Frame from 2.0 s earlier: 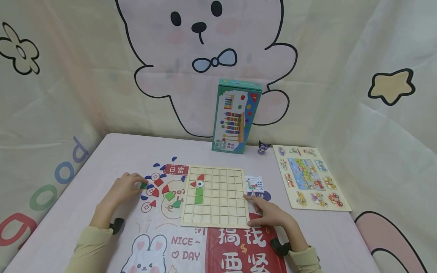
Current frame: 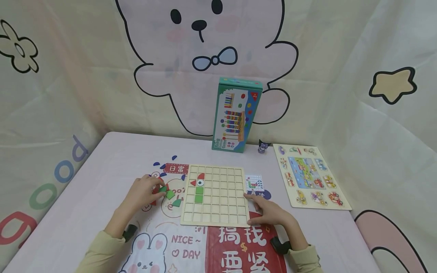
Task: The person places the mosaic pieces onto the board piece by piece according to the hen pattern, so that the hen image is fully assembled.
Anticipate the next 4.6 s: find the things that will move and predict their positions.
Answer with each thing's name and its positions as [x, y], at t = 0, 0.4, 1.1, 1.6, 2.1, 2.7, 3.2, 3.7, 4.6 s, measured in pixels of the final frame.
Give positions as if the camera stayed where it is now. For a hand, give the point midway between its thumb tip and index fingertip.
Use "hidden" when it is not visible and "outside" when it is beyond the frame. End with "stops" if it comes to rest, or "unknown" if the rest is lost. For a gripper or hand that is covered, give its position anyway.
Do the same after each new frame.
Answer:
dark green quarter-circle tile: [163, 190] [172, 192] [186, 196] [192, 200] [194, 203] [195, 207] [198, 208] stops
left hand: [167, 192] [175, 195] [190, 199] [196, 203] [197, 202] [199, 205] [200, 206] [201, 207] [182, 196]

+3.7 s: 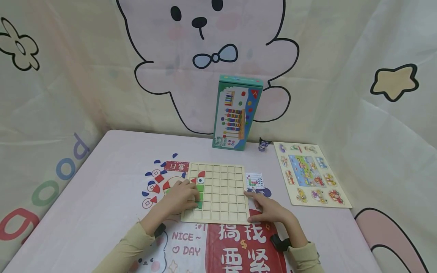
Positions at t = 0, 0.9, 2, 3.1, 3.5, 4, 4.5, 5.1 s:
light green square tile: [171, 192] [171, 192] [172, 192] [189, 198] [197, 200] [204, 203] [207, 204] [207, 205]
left hand: [201, 204] [182, 194] [176, 192] [193, 199] [200, 202] [209, 205] [212, 206] [212, 207]

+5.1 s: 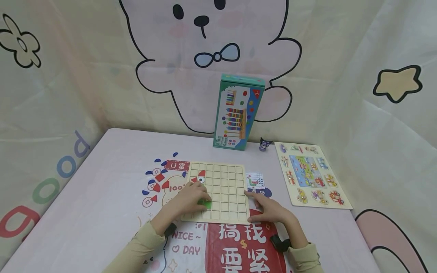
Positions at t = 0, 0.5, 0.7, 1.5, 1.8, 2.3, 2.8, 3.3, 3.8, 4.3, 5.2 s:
dark green quarter-circle tile: [178, 199] [178, 199] [178, 199] [178, 199] [178, 199] [179, 199] [183, 193] [194, 193] [201, 197] [206, 201] [207, 202]
left hand: [213, 206] [205, 202] [198, 200] [183, 201] [184, 201] [184, 200] [190, 196] [199, 197] [207, 200] [211, 204] [214, 206]

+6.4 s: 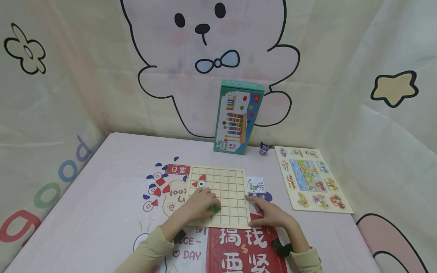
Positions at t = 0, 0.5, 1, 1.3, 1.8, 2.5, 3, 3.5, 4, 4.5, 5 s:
red quarter-circle tile: [157, 193] [157, 193] [157, 193] [157, 193] [157, 193] [157, 193] [157, 193] [157, 193] [158, 193] [166, 191] [177, 194]
left hand: [221, 212] [218, 212] [205, 205] [194, 200] [176, 196] [163, 197] [162, 197] [163, 197] [163, 195] [170, 193] [182, 197]

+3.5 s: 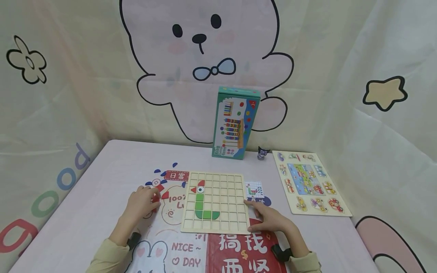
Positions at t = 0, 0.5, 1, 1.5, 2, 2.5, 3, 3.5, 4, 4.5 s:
red quarter-circle tile: [156, 199] [157, 198] [165, 197] [176, 199] [189, 202] [196, 205] [202, 207] [203, 207] stops
left hand: [162, 203] [162, 201] [168, 199] [181, 202] [194, 205] [200, 207] [207, 210] [206, 208] [206, 205] [207, 205]

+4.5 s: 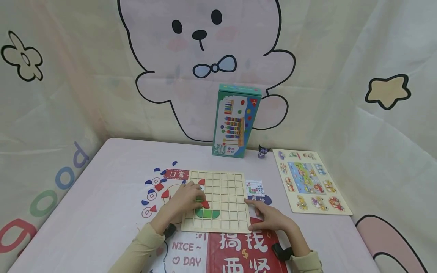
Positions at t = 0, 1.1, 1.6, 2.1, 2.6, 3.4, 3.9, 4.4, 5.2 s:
red square tile: [159, 187] [159, 187] [159, 187] [159, 187] [159, 187] [159, 187] [162, 188] [172, 192] [193, 198]
left hand: [207, 204] [207, 203] [194, 198] [177, 192] [167, 189] [163, 189] [164, 190] [177, 193] [197, 200]

